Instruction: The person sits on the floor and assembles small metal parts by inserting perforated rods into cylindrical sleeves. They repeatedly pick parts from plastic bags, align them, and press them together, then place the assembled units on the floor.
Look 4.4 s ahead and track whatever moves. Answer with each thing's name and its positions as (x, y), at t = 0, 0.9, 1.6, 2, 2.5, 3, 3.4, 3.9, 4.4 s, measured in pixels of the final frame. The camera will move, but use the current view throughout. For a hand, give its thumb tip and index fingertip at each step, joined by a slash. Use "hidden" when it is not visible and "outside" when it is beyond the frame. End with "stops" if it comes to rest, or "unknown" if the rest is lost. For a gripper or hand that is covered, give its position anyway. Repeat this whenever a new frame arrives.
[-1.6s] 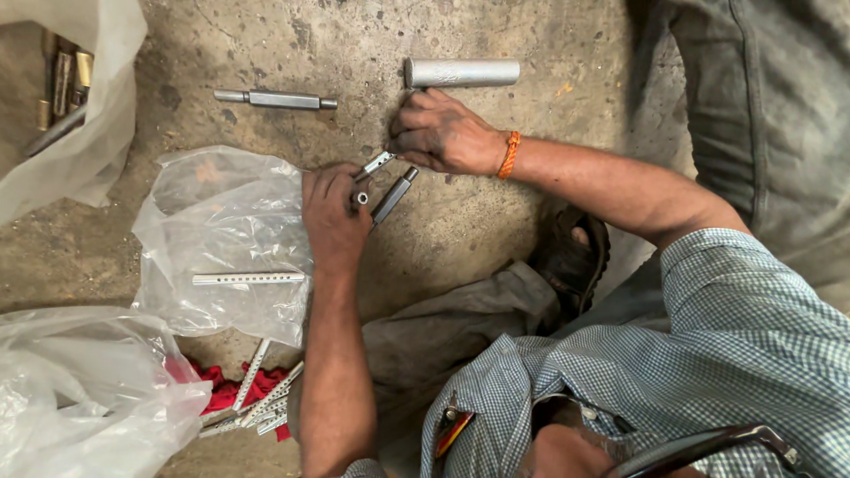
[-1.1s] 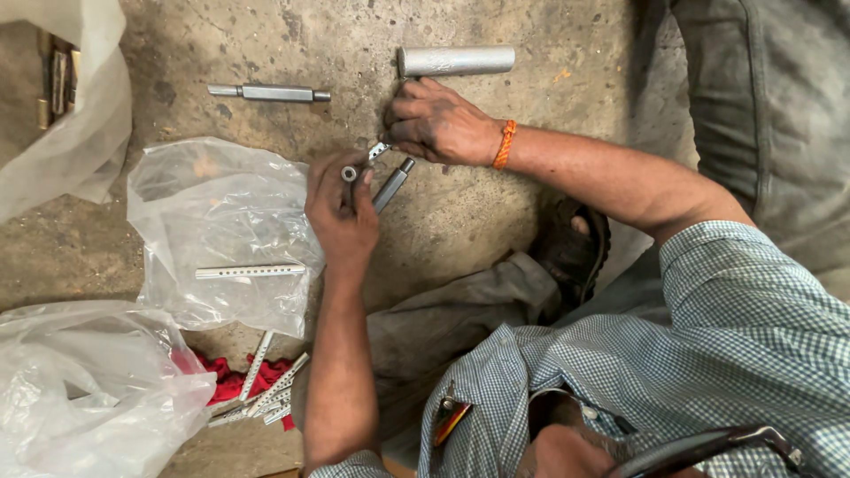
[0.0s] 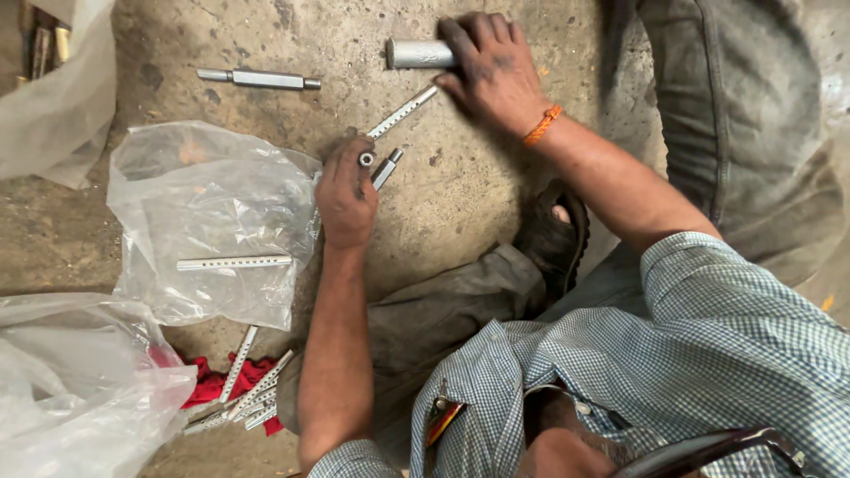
thick silver metal cylinder: (441, 54) (428, 125) (415, 182) stops
dark hollow steel punch: (365, 163) (368, 139) (320, 145) (377, 165) (330, 162) (317, 161) (361, 156) (335, 174) (276, 175)
dark hexagonal steel plug gauge: (385, 170) (385, 170) (385, 170) (385, 170) (385, 170) (385, 170) (378, 156) (346, 148) (295, 169)
perforated silver tube: (398, 116) (386, 108) (356, 130) (363, 139) (372, 151) (434, 141) (423, 160) (422, 162) (404, 183)
left hand: (361, 162)/(364, 140) (360, 143)/(357, 125) (330, 146)/(337, 126) (349, 156)/(354, 131) (349, 169)/(339, 151) (338, 162)/(328, 141) (372, 167)/(351, 151) (358, 165)/(336, 142) (308, 156)/(294, 150)
right hand: (441, 76)/(444, 28) (430, 168)/(442, 110) (366, 127)/(358, 109) (389, 145)/(373, 125) (419, 148)/(393, 132) (452, 155)/(462, 134) (437, 171)/(440, 150) (426, 176)/(427, 154) (418, 196)/(412, 174)

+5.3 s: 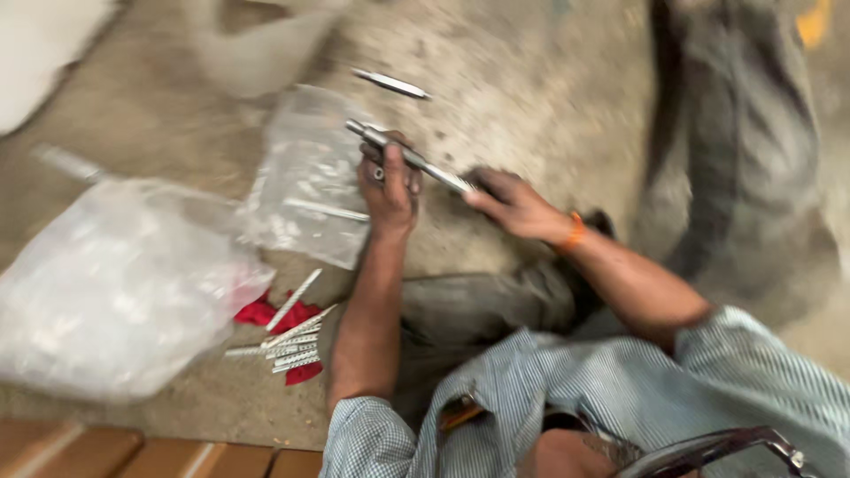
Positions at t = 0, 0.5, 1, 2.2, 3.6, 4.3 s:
dark hollow steel punch: (376, 171) (310, 181) (243, 191) (238, 185) (428, 173) (434, 164)
dark hexagonal steel plug gauge: (388, 143) (195, 210) (235, 170) (248, 171) (368, 167) (368, 167)
perforated silver tube: (454, 182) (192, 114) hidden (107, 153) hidden hidden
perforated silver tube: (327, 210) (327, 210) (327, 210) (366, 184) (514, 128) (483, 143)
left hand: (380, 145)/(388, 139) (183, 209)/(213, 200) (235, 162)/(257, 168) (244, 168)/(260, 171) (438, 177)/(433, 163) (439, 166)/(441, 149)
right hand: (469, 204)/(466, 194) (227, 133)/(205, 102) unknown

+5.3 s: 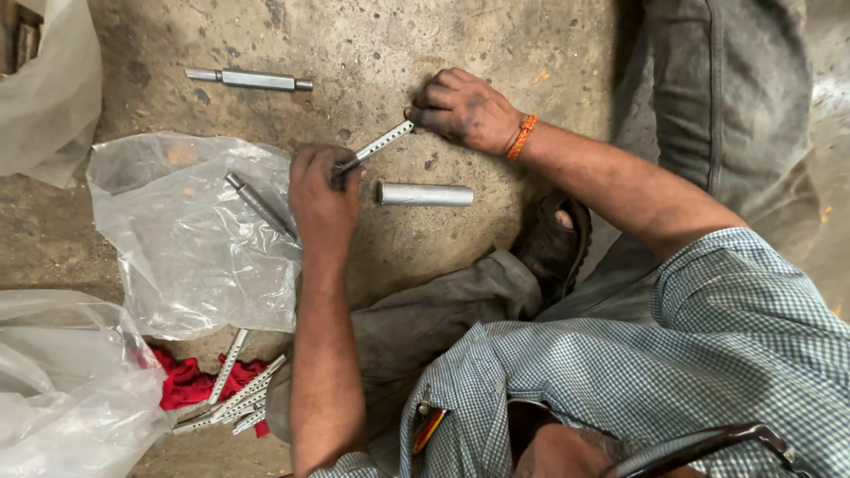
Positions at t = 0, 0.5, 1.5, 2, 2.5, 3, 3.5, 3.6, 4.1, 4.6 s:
thick silver metal cylinder: (425, 194) (425, 194) (425, 194) (421, 199) (381, 213) (408, 216) (397, 248) stops
dark hollow steel punch: (344, 167) (338, 162) (373, 169) (376, 162) (372, 160) (368, 157) (360, 148) (362, 149) (322, 182) (218, 204)
perforated silver tube: (384, 141) (385, 138) (394, 130) (407, 121) (409, 117) (389, 104) (389, 154) (387, 164) (359, 178) (412, 134)
left hand: (357, 166)/(347, 158) (348, 161)/(340, 135) (366, 170)/(374, 146) (367, 163)/(375, 143) (369, 159)/(371, 135) (363, 163)/(366, 141) (364, 160)/(363, 140) (377, 164)/(380, 148) (327, 193)/(314, 168) (246, 181)/(227, 196)
right hand: (426, 125)/(408, 116) (419, 133)/(408, 116) (417, 133)/(411, 114) (434, 215)/(428, 175) (414, 214)/(402, 161) (433, 204)/(432, 161) (425, 161)/(404, 146) (427, 170)/(409, 158) (399, 181)/(380, 163) (420, 154)/(419, 130)

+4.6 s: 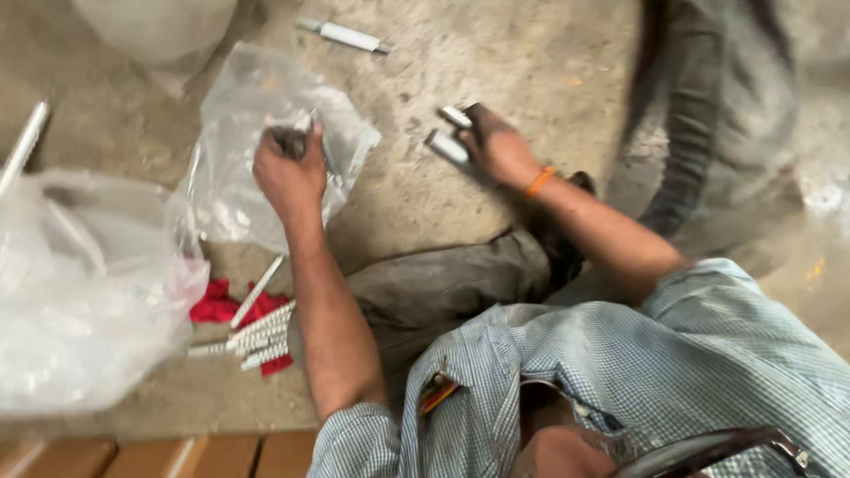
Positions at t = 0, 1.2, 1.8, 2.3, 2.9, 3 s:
thick silver metal cylinder: (454, 153) (454, 153) (454, 153) (466, 135) (373, 179) (367, 175)
dark hollow steel punch: (290, 141) (261, 168) (281, 167) (267, 156) (276, 200) (279, 199)
dark hexagonal steel plug gauge: hidden (298, 158) (314, 160) (279, 159) stops
perforated silver tube: (458, 118) (375, 164) (385, 172) (471, 127) (375, 152) (373, 152)
left hand: (318, 125)/(298, 137) (279, 152)/(298, 158) (287, 156)/(290, 149) (284, 148)/(269, 162) (244, 176)/(258, 158) (246, 178)/(260, 158)
right hand: (462, 137)/(464, 116) (402, 183)/(393, 158) (405, 195)/(397, 172) (465, 153)/(481, 121) (369, 187)/(380, 149) (368, 188)/(379, 148)

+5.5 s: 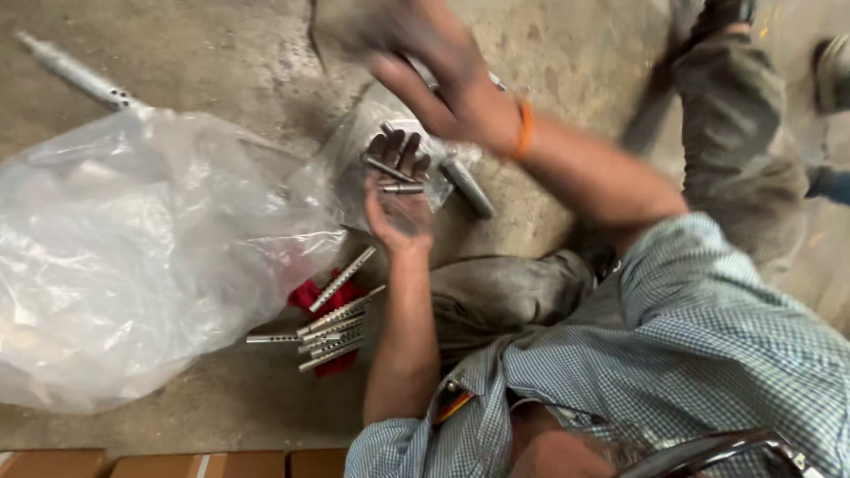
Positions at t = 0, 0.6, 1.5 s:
dark hollow steel punch: (390, 170) (379, 163) (363, 154)
dark hexagonal steel plug gauge: (409, 152) (409, 152) (375, 150)
left hand: (367, 182)/(378, 140) (386, 160)/(373, 145) (399, 138)/(388, 149)

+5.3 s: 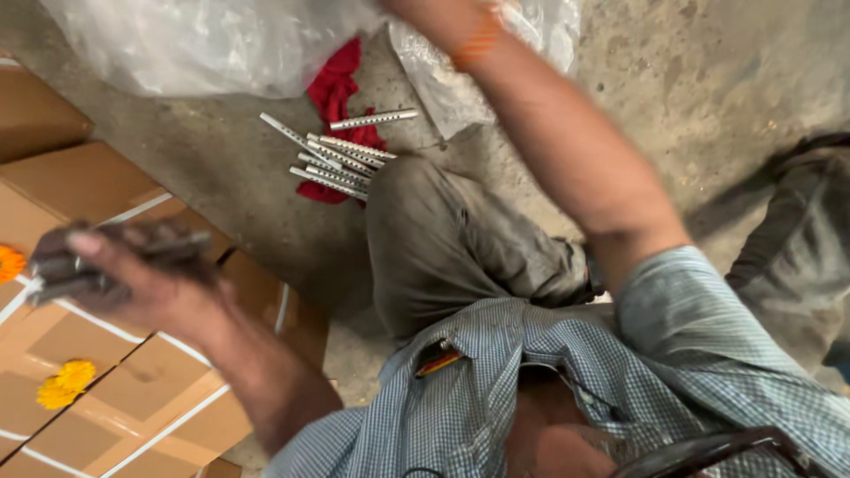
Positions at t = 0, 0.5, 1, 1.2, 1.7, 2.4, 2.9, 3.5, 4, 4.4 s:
bunch of perforated silver tubes: (340, 159) (340, 159) (340, 159) (324, 163) (324, 157) (326, 174) (325, 180) (340, 177) (414, 241) (568, 247)
left hand: (97, 235)/(96, 236) (206, 204)/(181, 190) (227, 162)/(189, 150) (231, 170)/(201, 150) (222, 175)/(209, 171) (217, 181)/(206, 177) (217, 181)/(205, 178) (227, 183)/(211, 176) (370, 259)/(368, 233) (523, 53)/(475, 32)

